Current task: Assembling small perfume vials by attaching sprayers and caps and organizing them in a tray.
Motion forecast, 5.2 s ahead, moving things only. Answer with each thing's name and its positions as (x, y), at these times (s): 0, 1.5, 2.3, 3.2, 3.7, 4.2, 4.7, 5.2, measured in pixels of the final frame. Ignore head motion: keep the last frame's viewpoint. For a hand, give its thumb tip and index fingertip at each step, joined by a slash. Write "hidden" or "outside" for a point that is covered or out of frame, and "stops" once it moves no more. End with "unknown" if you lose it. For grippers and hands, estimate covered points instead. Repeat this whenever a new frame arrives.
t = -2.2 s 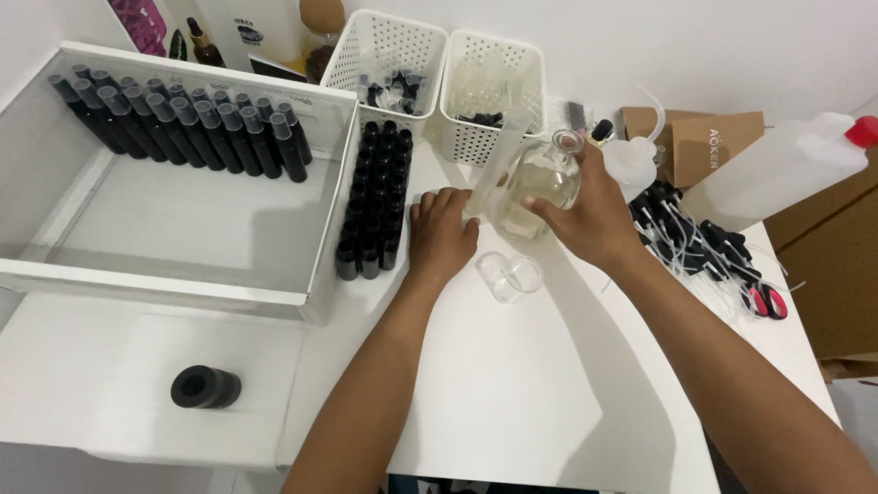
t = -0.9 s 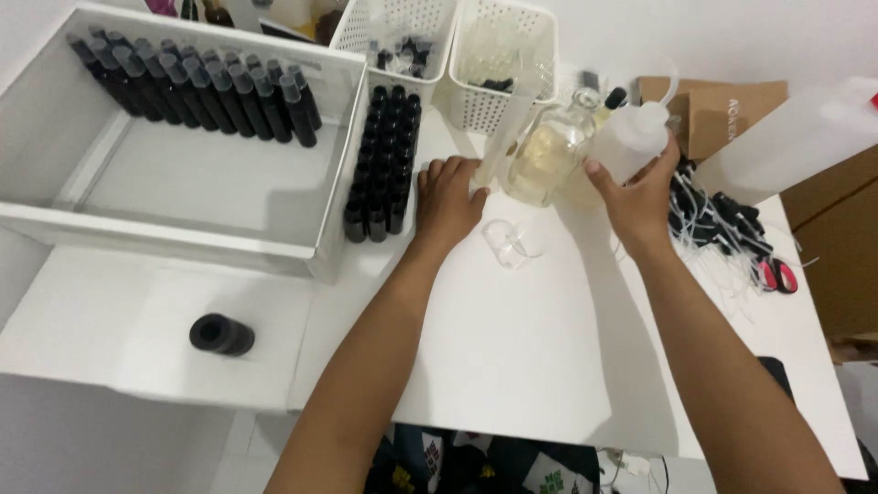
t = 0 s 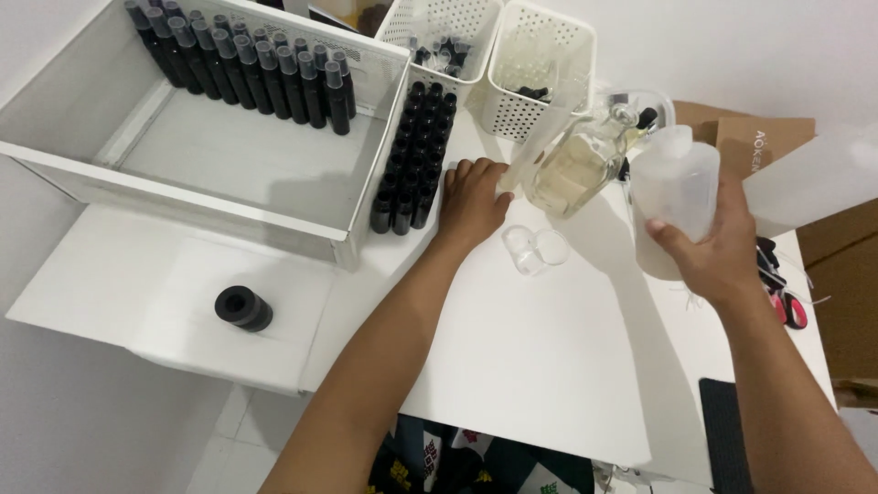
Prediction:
right hand: (656, 222)/(698, 162) (648, 206)/(681, 155) (650, 203)/(675, 156) stops

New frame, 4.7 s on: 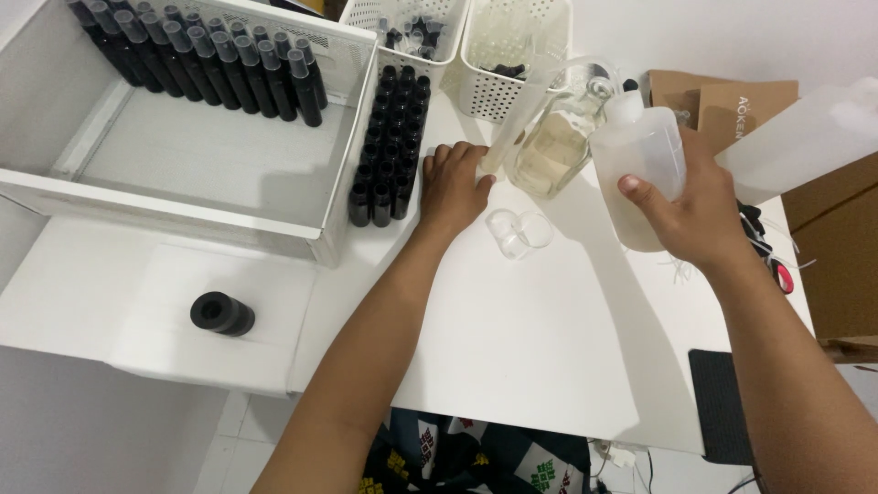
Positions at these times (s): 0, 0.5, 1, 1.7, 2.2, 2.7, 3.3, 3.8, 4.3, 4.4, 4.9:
plastic squeeze bottle with curved spout: (639, 174) (638, 173) (638, 174) (646, 168) (647, 137) (637, 125) stops
translucent graduated cylinder: (516, 119) (516, 119) (516, 119) (516, 119) (516, 119) (516, 119) (516, 119) (527, 107) (555, 156) (582, 166) (584, 159)
small glass beaker: (524, 235) (524, 235) (524, 235) (524, 235) (524, 235) (524, 235) (505, 173) (482, 131) (484, 138) (490, 139) (498, 146)
left hand: (491, 178)/(486, 153) (490, 179)/(486, 152) (490, 178)/(487, 152) (490, 179)/(486, 153) (490, 179)/(483, 145) (476, 165)/(483, 137) (531, 209)/(509, 146) (491, 155)/(466, 113) (497, 158)/(467, 122) (504, 161)/(474, 124) (508, 171)/(483, 135)
right hand: (629, 179)/(653, 128) (629, 179)/(652, 129) (627, 179)/(655, 127) (636, 177)/(667, 132) (607, 152)/(666, 128) (638, 188)/(667, 166) (520, 178)/(530, 162) (519, 94)/(554, 61) (556, 117)/(558, 99) (574, 125)/(564, 100) (574, 138)/(566, 114)

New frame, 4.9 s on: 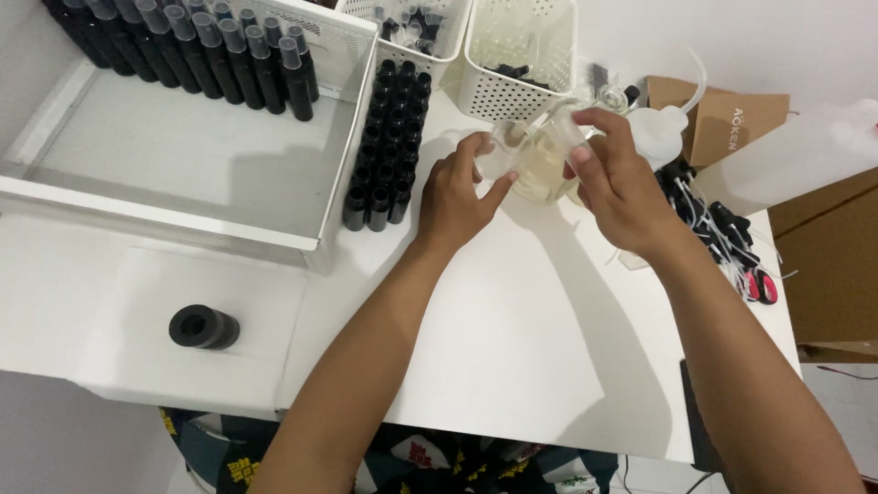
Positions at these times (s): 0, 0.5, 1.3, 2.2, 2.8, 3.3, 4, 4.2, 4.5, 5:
translucent graduated cylinder: (587, 167) (577, 160) (564, 153) (564, 144) (564, 141) stops
right hand: (586, 150)/(577, 124) (576, 148)/(568, 128) (565, 158)/(555, 134) (572, 147)/(563, 125) (573, 144)/(565, 123) (573, 147)/(565, 123) (573, 144)/(565, 120) stops

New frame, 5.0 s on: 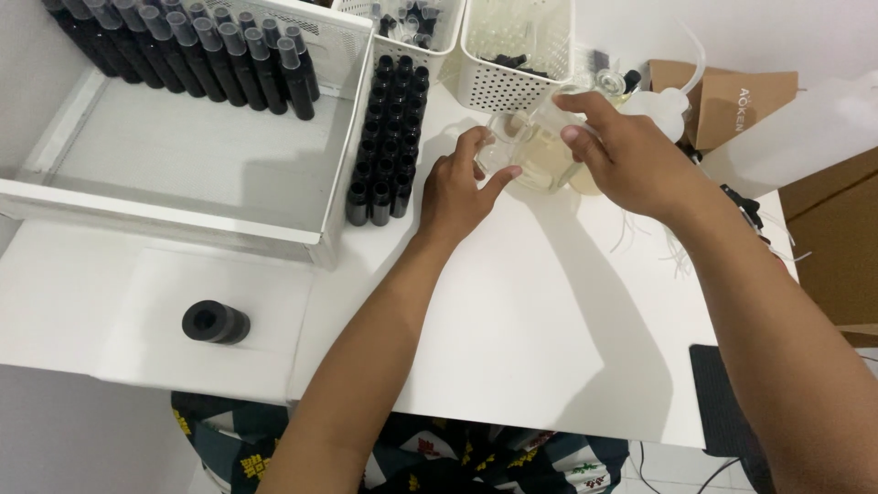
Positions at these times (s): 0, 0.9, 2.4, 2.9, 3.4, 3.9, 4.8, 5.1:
translucent graduated cylinder: (564, 125) (561, 123) (556, 121) (553, 139) (572, 190) (585, 191) (593, 180) (593, 180)
right hand: (572, 132)/(561, 103) (571, 130)/(561, 104) (562, 132)/(549, 107) (561, 152)/(552, 127) (574, 190)/(588, 154) (579, 197)/(611, 157) (646, 202)/(655, 190) (669, 178)/(680, 167)

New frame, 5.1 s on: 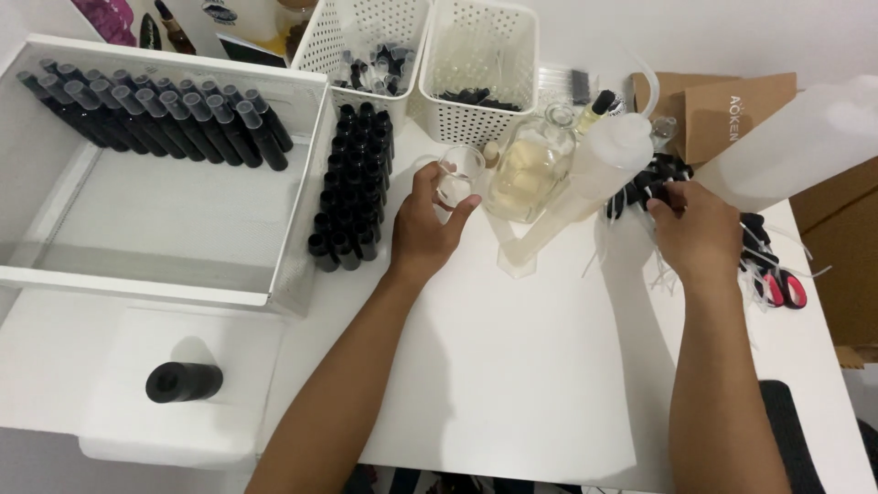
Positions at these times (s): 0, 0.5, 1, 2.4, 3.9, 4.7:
small glass beaker: (458, 177) (453, 181) (450, 182) (471, 179) (516, 98) (507, 102)
black perfume vial: hidden hidden hidden (367, 253) (423, 109) (445, 117)
left hand: (474, 200)/(446, 172) (471, 203)/(443, 177) (469, 204)/(436, 168) (361, 248)/(350, 251) (422, 84)/(420, 68) (453, 98)/(458, 73)
right hand: (655, 201)/(668, 188) (688, 170)/(693, 170) (465, 218)/(484, 149) (454, 183)/(486, 139) (494, 117)/(535, 70) (492, 119)/(515, 73)

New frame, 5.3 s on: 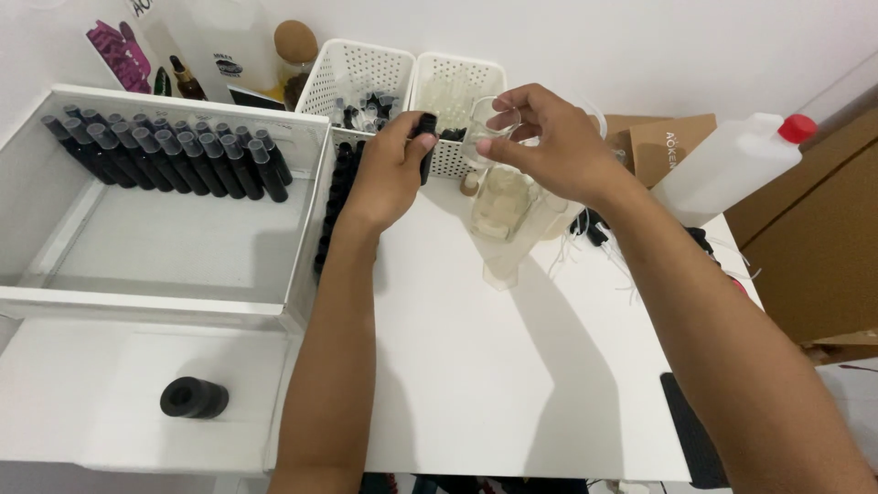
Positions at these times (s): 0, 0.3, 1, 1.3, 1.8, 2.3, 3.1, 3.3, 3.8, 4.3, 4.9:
small glass beaker: (491, 128) (492, 126) (485, 113) (483, 110) (479, 106) (481, 105) (478, 108) (477, 108) (472, 106) stops
black perfume vial: (425, 148) (436, 151) (446, 150) stops
left hand: (427, 138)/(435, 124) (437, 136)/(448, 129) (452, 162)/(451, 135) stops
right hand: (480, 146)/(499, 113) (481, 143)/(498, 108) (483, 141)/(483, 86) (483, 135)/(480, 82) (486, 131)/(474, 83) (493, 134)/(476, 87) (494, 132)/(473, 89) (496, 132)/(473, 88) (491, 131)/(468, 86) (492, 130)/(465, 87) (501, 131)/(465, 86)

